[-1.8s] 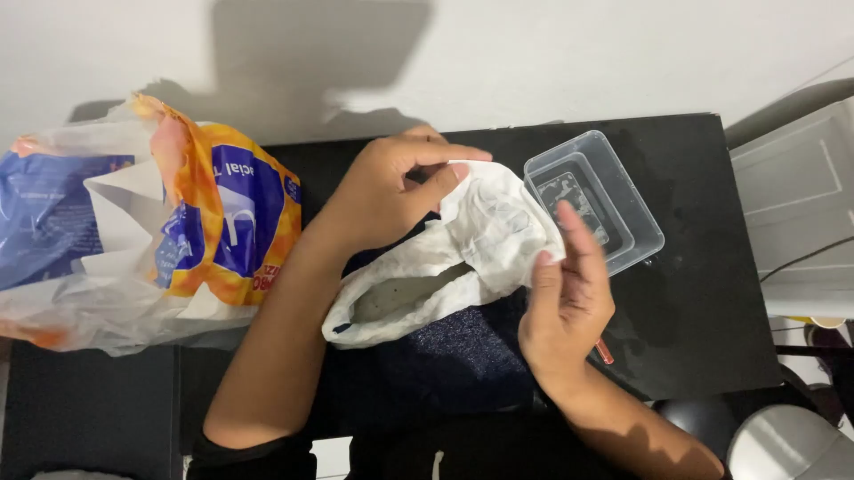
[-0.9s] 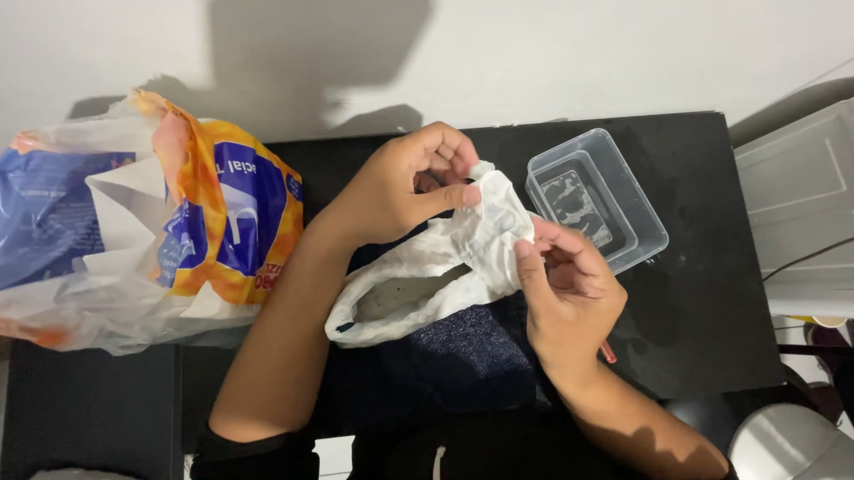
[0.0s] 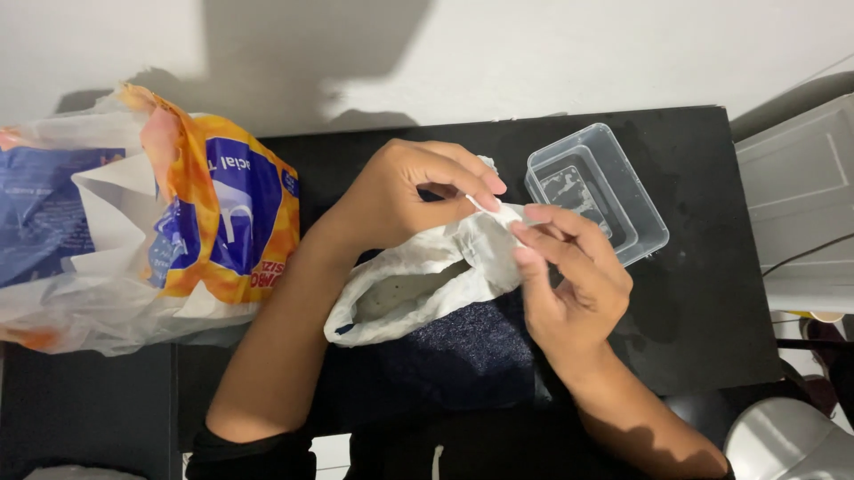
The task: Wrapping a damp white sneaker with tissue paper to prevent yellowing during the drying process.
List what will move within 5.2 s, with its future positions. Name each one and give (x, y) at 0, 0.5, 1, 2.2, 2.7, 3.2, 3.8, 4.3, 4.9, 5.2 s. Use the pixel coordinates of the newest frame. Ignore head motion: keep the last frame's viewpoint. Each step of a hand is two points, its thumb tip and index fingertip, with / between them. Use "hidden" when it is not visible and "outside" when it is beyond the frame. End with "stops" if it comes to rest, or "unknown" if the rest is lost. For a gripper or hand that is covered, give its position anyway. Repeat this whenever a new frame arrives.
left hand: (478, 202)/(496, 202) (477, 214)/(502, 210) (484, 197)/(496, 204) (479, 232)/(475, 224) (483, 224)/(473, 226) (464, 241)/(465, 205) (491, 222)/(500, 193) (477, 232)/(483, 221) (465, 237)/(466, 220) (464, 234)/(471, 218)
right hand: (514, 236)/(514, 227) (508, 213)/(509, 205) (508, 238)/(533, 199) (475, 290)/(497, 240) (497, 245)/(515, 199) (508, 229)/(517, 235) (530, 229)/(528, 226) (511, 228)/(500, 216) (526, 230)/(521, 225) (528, 232)/(525, 228)

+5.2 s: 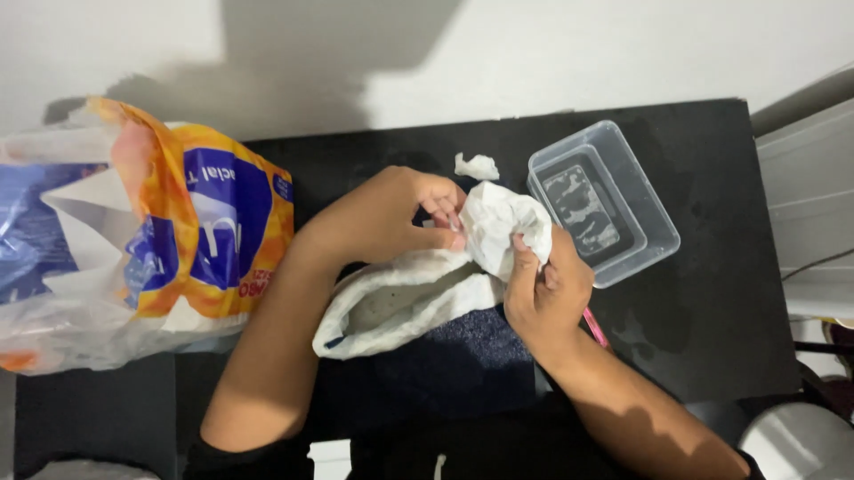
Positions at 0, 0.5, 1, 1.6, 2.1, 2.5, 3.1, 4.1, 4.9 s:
white sneaker wrapped in tissue: (435, 276) (435, 277) (435, 275) (456, 272) (431, 297) (440, 294) (437, 299) (446, 300) (429, 299)
left hand: (457, 244)/(466, 225) (470, 241)/(471, 222) (461, 241)/(457, 237) (456, 237)/(466, 177) (455, 218)/(430, 159) (461, 220)/(425, 162) (467, 222)/(414, 175) (473, 256)/(458, 161) (448, 210)/(435, 161)
right hand: (525, 240)/(523, 236) (522, 242)/(519, 233) (526, 241)/(523, 238) (593, 221)/(532, 220) (499, 198)/(508, 247) (485, 204)/(495, 234) (506, 211)/(507, 210) (502, 195)/(469, 148) (550, 198)/(501, 145)

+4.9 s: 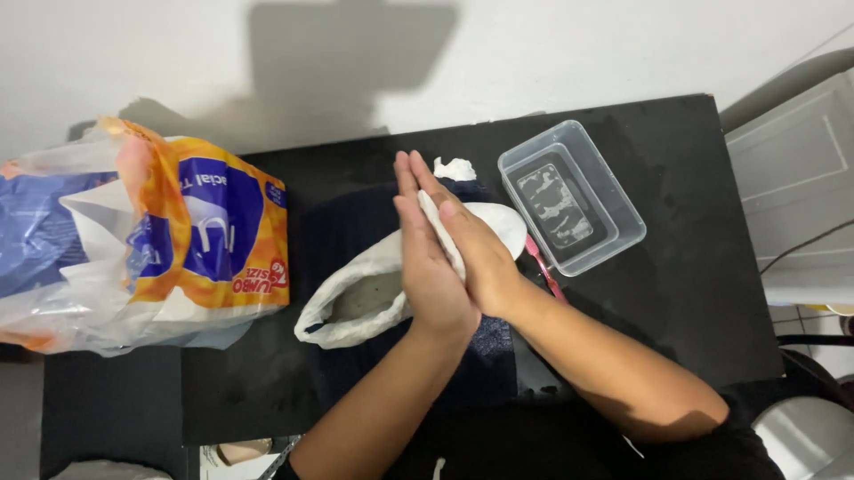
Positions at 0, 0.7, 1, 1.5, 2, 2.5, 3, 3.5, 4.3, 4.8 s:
white sneaker wrapped in tissue: (392, 277) (420, 265) (423, 270) (404, 279) (398, 270) (399, 257) stops
left hand: (409, 199)/(403, 158) (365, 286)/(358, 234) (373, 296)/(386, 239) (355, 314)/(362, 267) (393, 309)/(340, 233) (344, 293)/(370, 227) (372, 207)/(391, 199) (395, 211)/(397, 220) (388, 212)/(398, 223) (395, 213)/(395, 212)
right hand: (497, 184)/(460, 142) (458, 307)/(465, 242) (459, 277)/(459, 235) (456, 218)/(440, 210) (436, 242)/(414, 214) (480, 240)/(467, 228) (464, 212)/(446, 202) (436, 213)/(415, 205) (403, 212)/(408, 216) (444, 211)/(391, 209)

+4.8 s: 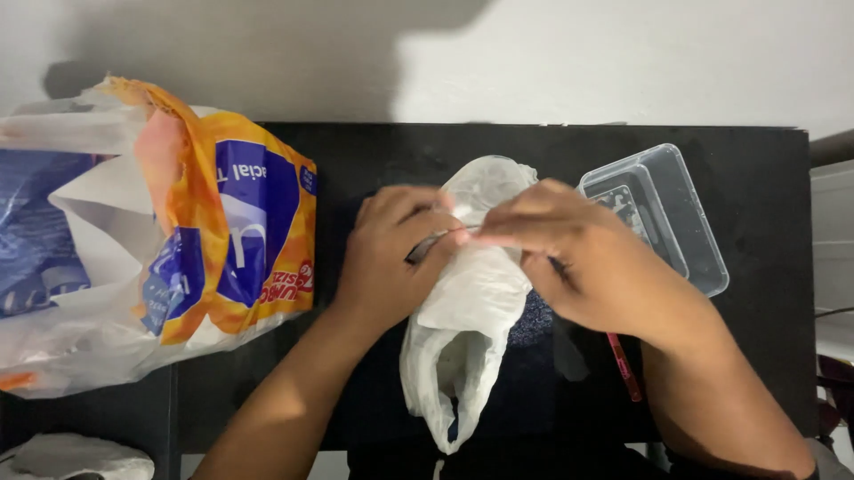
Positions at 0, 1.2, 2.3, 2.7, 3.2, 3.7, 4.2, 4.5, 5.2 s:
white tissue sheet: hidden hidden (43, 144) (594, 247) (588, 107) (582, 119) (564, 152) (513, 192) (499, 203)
left hand: (462, 237)/(459, 233) (461, 257)/(464, 238) outside (588, 205)/(562, 113) (493, 112)/(460, 64) (494, 145)/(476, 79) (457, 73)/(434, 93) (451, 130)/(440, 132) (447, 160)/(433, 155)
right hand: (529, 248)/(468, 239) (525, 304)/(485, 259) (695, 264)/(704, 212) (642, 176)/(640, 170) (687, 92)/outside (668, 140)/(726, 51) (691, 79)/(690, 80) (580, 177)/(589, 139) (564, 219)/(578, 173)

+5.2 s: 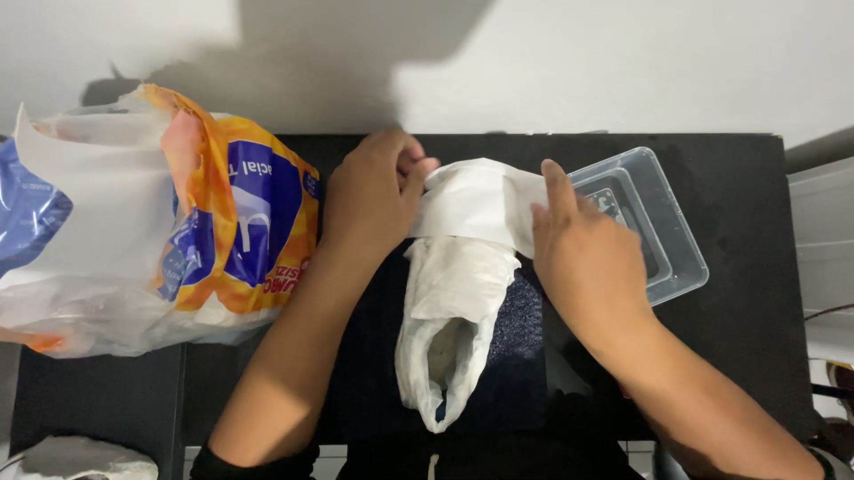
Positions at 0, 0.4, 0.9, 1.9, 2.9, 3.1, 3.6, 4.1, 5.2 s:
white sneaker wrapped in tissue: (456, 283) (456, 283) (456, 283) (463, 282) (525, 284) (511, 292) (497, 316) (496, 292) (494, 268)
white tissue sheet: (480, 203) (482, 193) (488, 190) (486, 199) (552, 187) (533, 208) (516, 224) (513, 202) (503, 174)
left hand: (432, 164)/(419, 160) (457, 215)/(443, 207) (467, 273)/(486, 213) (469, 162)/(482, 146) (496, 161)/(524, 110) (441, 144)/(486, 196) (554, 271)/(527, 147) (543, 251)/(529, 109) (523, 225)/(489, 66)
right hand: (540, 216)/(552, 174) (523, 243)/(488, 228) (535, 294)/(480, 228) (536, 193)/(501, 174) (719, 176)/(582, 79) (668, 189)/(533, 218) (636, 199)/(554, 89) (511, 238)/(536, 87) (554, 178)/(524, 84)

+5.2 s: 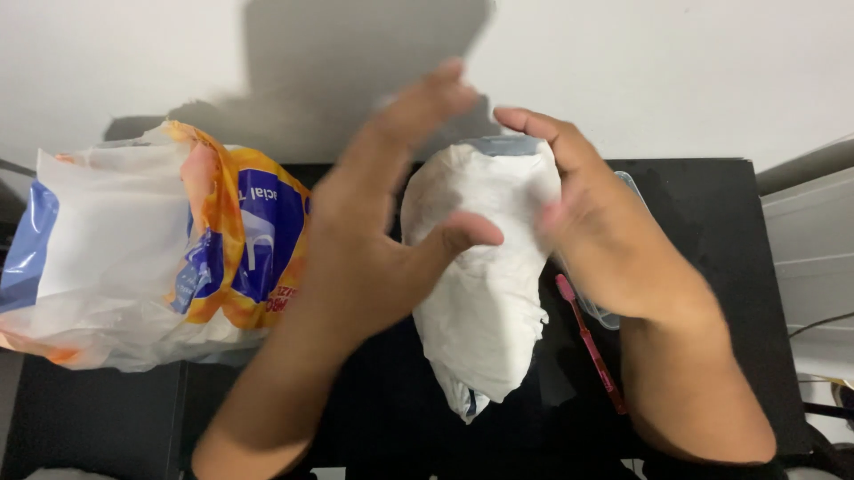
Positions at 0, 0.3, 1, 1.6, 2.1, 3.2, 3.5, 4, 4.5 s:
white sneaker wrapped in tissue: (482, 276) (486, 293) (496, 319) (506, 309) (494, 316) (493, 307) (488, 289) (480, 294) (486, 282)
white tissue sheet: (487, 191) (497, 201) (508, 257) (529, 248) (516, 260) (505, 235) (511, 204) (491, 220) (495, 192)
left hand: (502, 231)/(470, 99) (513, 228)/(502, 136) (504, 226)/(527, 191) (473, 191)/(522, 126) (466, 210)/(503, 107) (535, 262)/(522, 124) (502, 219)/(506, 129) (510, 261)/(510, 119) (510, 224)/(509, 122)
right hand: (529, 193)/(504, 114) (591, 167)/(496, 189) (532, 238)/(507, 216) (639, 167)/(505, 175) (612, 173)/(486, 201) (591, 176)/(491, 173) (595, 175)/(513, 154) (583, 195)/(498, 158) (512, 202)/(495, 140)

